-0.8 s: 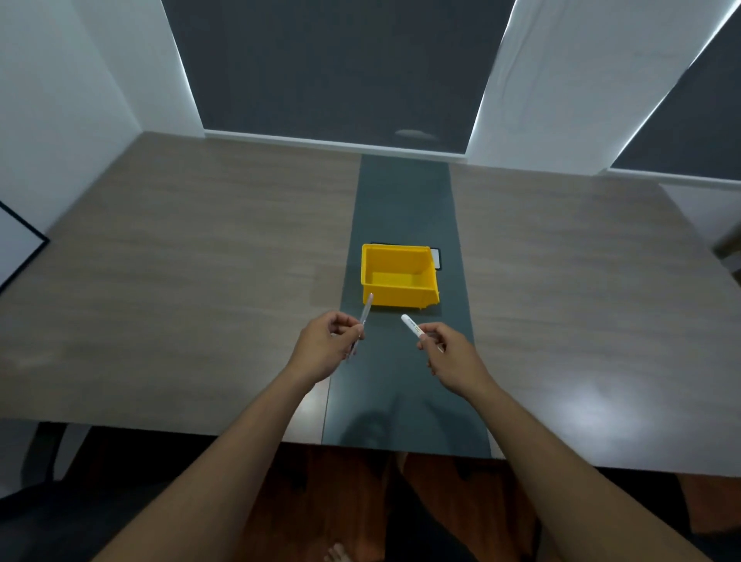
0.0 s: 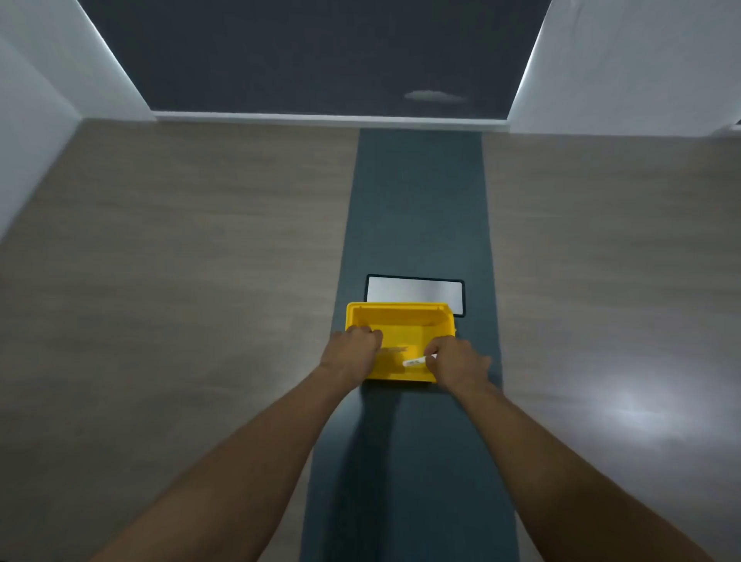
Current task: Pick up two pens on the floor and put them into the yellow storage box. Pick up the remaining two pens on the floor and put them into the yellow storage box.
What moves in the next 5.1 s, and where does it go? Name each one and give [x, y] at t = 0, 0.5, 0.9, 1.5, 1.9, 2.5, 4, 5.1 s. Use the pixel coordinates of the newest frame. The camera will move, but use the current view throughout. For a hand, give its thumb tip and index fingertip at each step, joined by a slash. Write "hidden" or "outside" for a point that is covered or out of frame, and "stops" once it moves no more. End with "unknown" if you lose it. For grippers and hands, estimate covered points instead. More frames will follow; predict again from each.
translucent gray pen: [386, 350] [398, 354] [397, 396] stops
white marker pen: [421, 360] [403, 370] hidden hidden hidden hidden hidden hidden
left hand: [369, 346]/[373, 343] [382, 352]/[381, 337] [360, 463]/[364, 437] outside outside unknown
right hand: [435, 357]/[428, 359] [422, 352]/[423, 347] [440, 438]/[442, 425] outside outside unknown

